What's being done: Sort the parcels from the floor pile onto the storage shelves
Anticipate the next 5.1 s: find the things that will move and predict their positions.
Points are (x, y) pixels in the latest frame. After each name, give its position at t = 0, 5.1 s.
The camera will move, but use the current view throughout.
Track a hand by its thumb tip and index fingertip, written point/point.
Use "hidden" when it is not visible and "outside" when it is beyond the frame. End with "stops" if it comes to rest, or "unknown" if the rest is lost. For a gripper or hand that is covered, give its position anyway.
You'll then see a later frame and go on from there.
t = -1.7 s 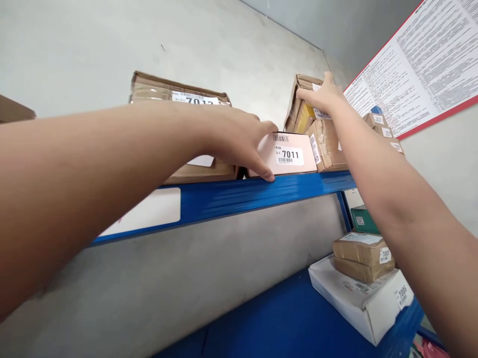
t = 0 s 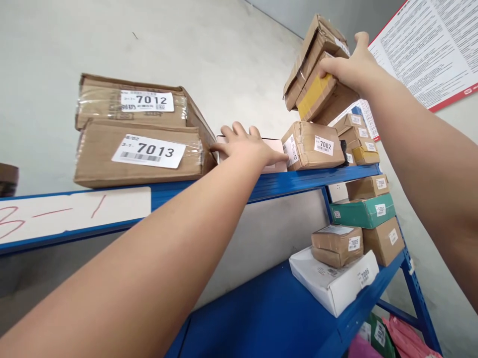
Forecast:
pink box labeled 7011: (267, 155) (286, 127)

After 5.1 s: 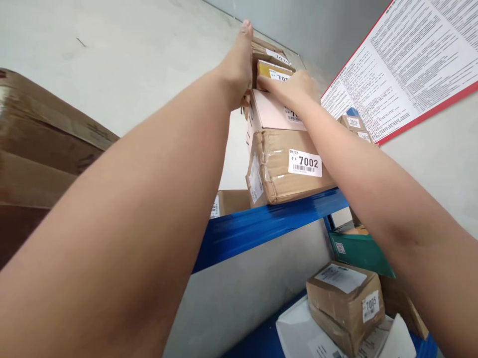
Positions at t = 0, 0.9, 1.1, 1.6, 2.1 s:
stacked brown boxes labeled 7012 and 7013: (45, 154) (53, 165) (55, 168) (198, 163) (207, 164)

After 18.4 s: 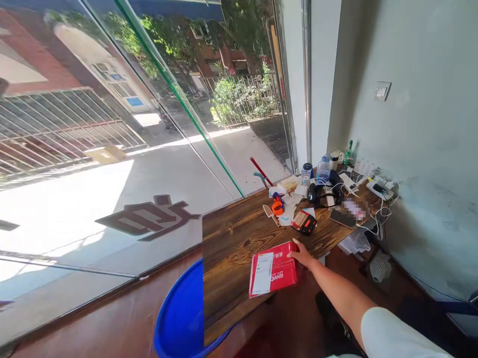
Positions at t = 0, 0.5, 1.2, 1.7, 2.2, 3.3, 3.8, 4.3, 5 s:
red box with white shipping label: (273, 270) (280, 255) (280, 255) (293, 253) (304, 244) stops
smartphone with white charging cable: (343, 218) (343, 218) (346, 216) (361, 194) (343, 202) (331, 209) (330, 210) (331, 215) (319, 243)
right hand: (285, 254)/(287, 242) (357, 209)/(365, 206) (348, 224)/(349, 212) (367, 189)/(358, 198) (346, 204)/(338, 204) (339, 212)/(326, 210) (331, 205)/(326, 210) unknown

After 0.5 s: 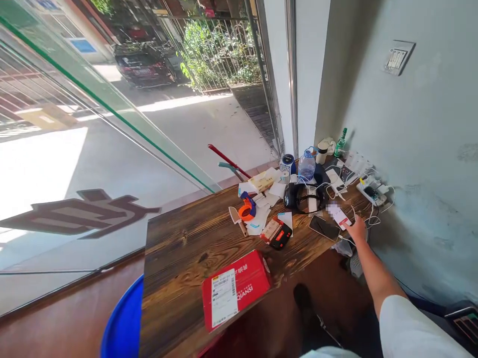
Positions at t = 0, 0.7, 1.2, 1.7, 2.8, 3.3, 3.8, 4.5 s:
red box with white shipping label: (236, 289) (236, 289) (257, 281) (272, 269) stops
smartphone with white charging cable: (324, 228) (329, 228) (350, 208) (326, 219) (309, 233) (307, 236) (307, 243) (286, 287)
right hand: (344, 218)/(353, 214) (331, 238)/(333, 222) (359, 204)/(346, 211) (329, 223)/(321, 218) (317, 242)/(303, 231) (309, 229)/(303, 231) unknown

